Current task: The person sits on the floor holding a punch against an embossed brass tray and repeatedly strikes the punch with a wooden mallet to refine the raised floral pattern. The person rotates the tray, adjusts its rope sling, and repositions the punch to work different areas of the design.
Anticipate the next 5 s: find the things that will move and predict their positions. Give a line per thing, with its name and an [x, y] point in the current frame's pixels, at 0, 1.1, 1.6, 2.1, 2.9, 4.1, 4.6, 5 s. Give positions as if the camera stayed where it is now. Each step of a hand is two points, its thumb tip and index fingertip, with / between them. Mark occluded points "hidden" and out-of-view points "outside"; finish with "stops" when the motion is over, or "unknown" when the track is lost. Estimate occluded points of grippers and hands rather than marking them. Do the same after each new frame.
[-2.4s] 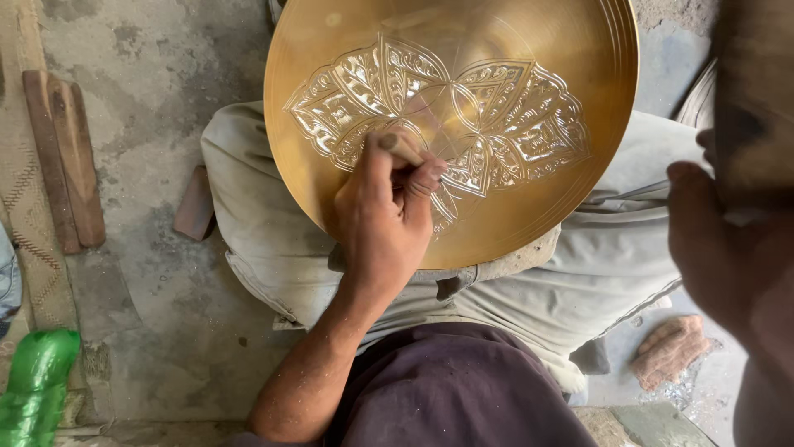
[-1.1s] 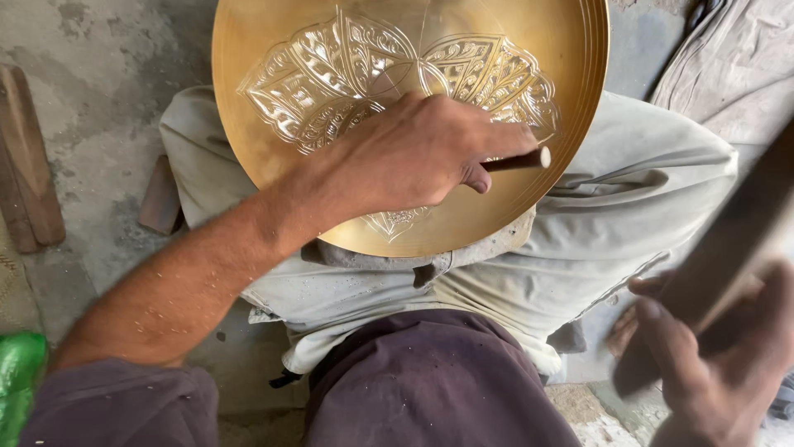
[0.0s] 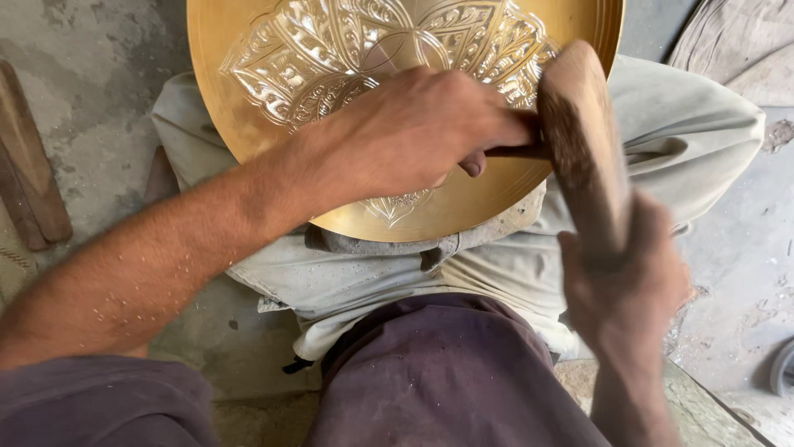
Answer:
small engraving punch: [511, 150] [456, 89] [458, 111] [492, 121] hidden [450, 113] [409, 142] [434, 134]
wooden mallet stick: [588, 155] [687, 164] [717, 60] [659, 120] [616, 77] [728, 50] outside outside
left hand: [496, 130]/[560, 129] [471, 129]/[459, 83] [474, 146]/[464, 101] [484, 155]/[492, 110] [469, 139]/[443, 123] [468, 126]/[451, 100] [459, 131]/[424, 132] [473, 128]/[440, 133]
right hand: [571, 231]/[633, 201] [615, 241]/[663, 203] [688, 144]/[714, 58] [700, 145]/[715, 90] [739, 79]/outside outside outside outside

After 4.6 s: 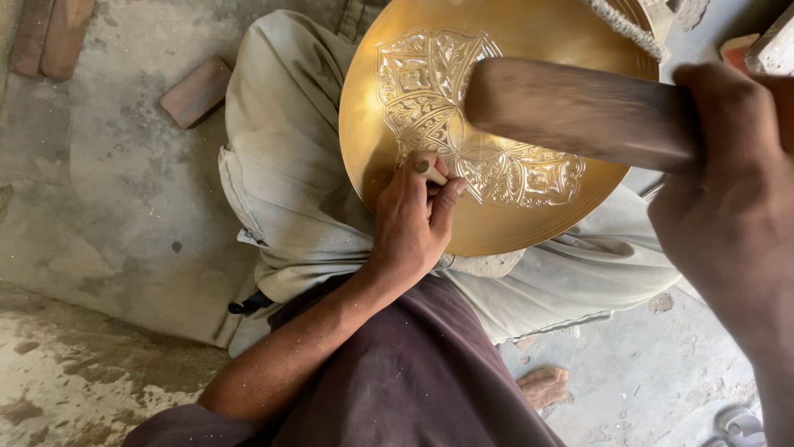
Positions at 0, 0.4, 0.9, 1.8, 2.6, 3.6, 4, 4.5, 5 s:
small engraving punch: [433, 174] [451, 178] [488, 160] [429, 172] hidden [483, 182] [458, 167] [472, 170] [485, 174]
wooden mallet stick: [627, 122] [558, 133] [612, 159] [589, 128] [517, 157] [621, 194] [639, 190] [601, 194] [699, 157]
left hand: [467, 184]/[446, 173] [475, 187]/[456, 179] [475, 178]/[483, 161] [457, 182]/[436, 168] [454, 195]/[434, 195] [476, 197]/[480, 171] [470, 194]/[455, 172] [464, 201]/[453, 180] [487, 198]/[484, 172]
right hand: [707, 135]/[690, 99] [649, 132]/[633, 78] [681, 177]/[673, 142] [659, 141]/[650, 118] [583, 140]/[572, 116] [668, 207]/[664, 177] [686, 216]/[689, 187] [640, 169]/[615, 146] [665, 203]/[707, 167]

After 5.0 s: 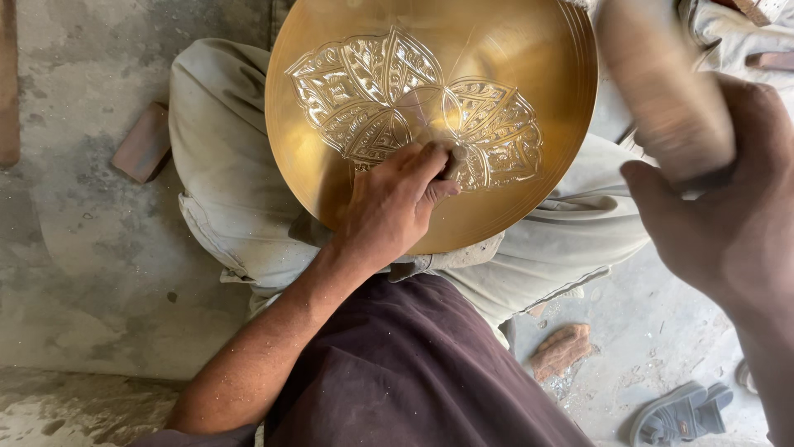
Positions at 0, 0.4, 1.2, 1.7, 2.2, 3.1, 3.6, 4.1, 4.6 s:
small engraving punch: [452, 161] hidden hidden [296, 171] [257, 285] [447, 174] [433, 171] [418, 168] [402, 165]
wooden mallet stick: [670, 99] [571, 142] [545, 151] [651, 177] [597, 279] [619, 231] [665, 147] [683, 121] [619, 116]
left hand: [459, 187]/[450, 159] [447, 183]/[428, 175] [430, 191]/[416, 193] [334, 190]/[307, 178] [289, 294]/[264, 270] [462, 197]/[451, 169] [451, 176]/[432, 158] [444, 170]/[432, 157] [432, 168]/[424, 160]
right hand: [642, 156]/[681, 108] [616, 128]/[598, 109] [531, 106]/[537, 97] [601, 216]/[647, 223] [561, 288]/[567, 285] [582, 272]/[610, 245] [665, 153]/[637, 97] [659, 122]/[638, 74] [688, 144]/[669, 73]

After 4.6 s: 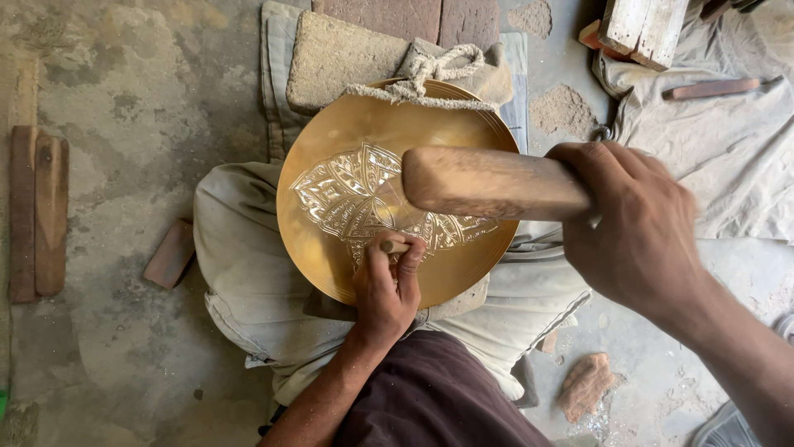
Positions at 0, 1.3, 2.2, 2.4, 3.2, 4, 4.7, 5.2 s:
small engraving punch: [396, 247] [409, 238] [387, 244] [381, 245] hidden [400, 236] hidden hidden
wooden mallet stick: [540, 189] [543, 193] [541, 218] [548, 221] [527, 201] [520, 177] [522, 225] [526, 228]
left hand: [418, 245]/[411, 240] [428, 242]/[415, 239] [429, 246]/[414, 230] [407, 248]/[394, 233] [421, 241]/[406, 240] [415, 240]/[404, 232] stops
right hand: [589, 201]/[562, 158] [568, 185]/[553, 165] [566, 205]/[561, 194] [581, 216]/[559, 199] [538, 184]/[528, 169] [543, 201]/[546, 164] [566, 205]/[542, 198] [571, 231]/[550, 209]

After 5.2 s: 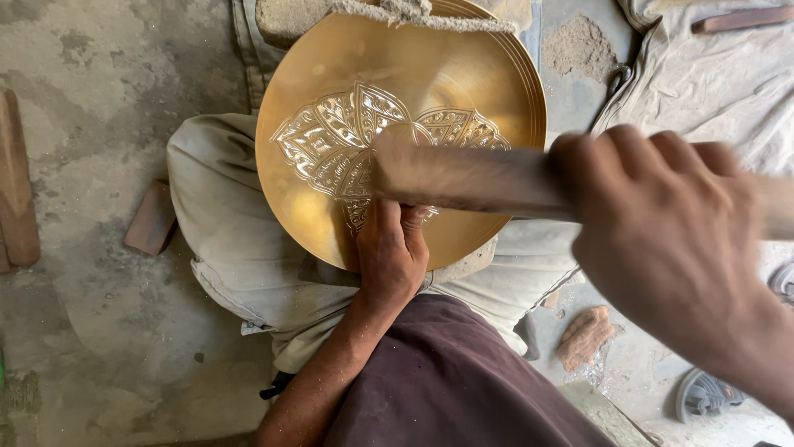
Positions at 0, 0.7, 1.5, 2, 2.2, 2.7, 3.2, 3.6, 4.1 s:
small engraving punch: hidden [408, 189] [404, 187] [402, 187] [401, 186] [373, 200] [388, 192] stops
wooden mallet stick: [552, 184] [564, 116] [542, 121] [550, 110] [542, 130] [540, 153] [616, 77] [509, 138] [504, 124]
left hand: [420, 206]/[408, 191] [428, 193]/[413, 178] [420, 191]/[410, 178] [418, 191]/[408, 180] [417, 191]/[407, 180] [396, 197]/[382, 181] [408, 194]/[393, 177] [403, 195]/[387, 177] [405, 194]/[391, 184]
right hand: [606, 187]/[581, 161] [614, 135]/[615, 84] [592, 125]/[565, 86] [568, 110]/[566, 93] [577, 123]/[568, 110] [594, 146]/[587, 117] [536, 164]/[547, 115] [544, 121]/[524, 88] [570, 124]/[538, 77]

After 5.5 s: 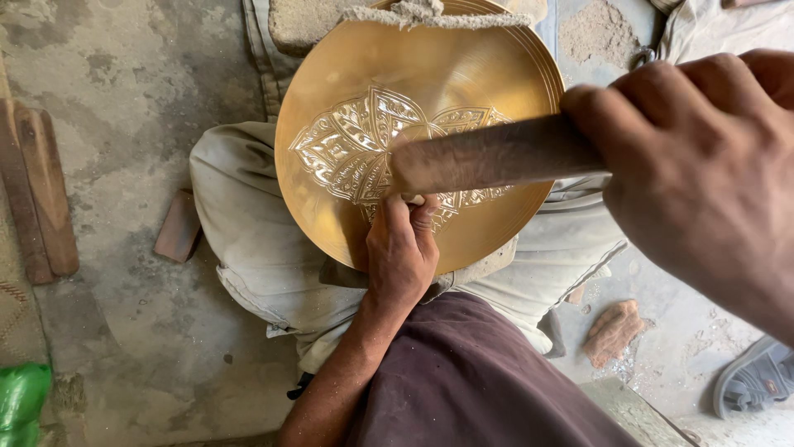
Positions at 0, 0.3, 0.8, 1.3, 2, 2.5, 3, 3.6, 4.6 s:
small engraving punch: [416, 199] [413, 196] [411, 197] [409, 193] [407, 188] [419, 183] hidden hidden hidden
wooden mallet stick: [552, 147] [548, 138] [542, 143] [560, 182] [576, 139] [479, 115] [476, 147] [507, 164] [509, 150]
left hand: [432, 201]/[417, 191] [426, 201]/[415, 184] [427, 200]/[416, 187] [425, 206]/[412, 189] [424, 195]/[407, 174] [442, 193]/[424, 184] [441, 199]/[429, 194] [435, 195]/[421, 182] [434, 200]/[419, 190]
right hand: [603, 139]/[582, 97] [590, 146]/[582, 106] [605, 160]/[600, 111] [621, 175]/[603, 150] [613, 184]/[653, 127] [561, 189]/[574, 96] [578, 155]/[572, 114] [576, 135]/[551, 114] [555, 121]/[542, 124]

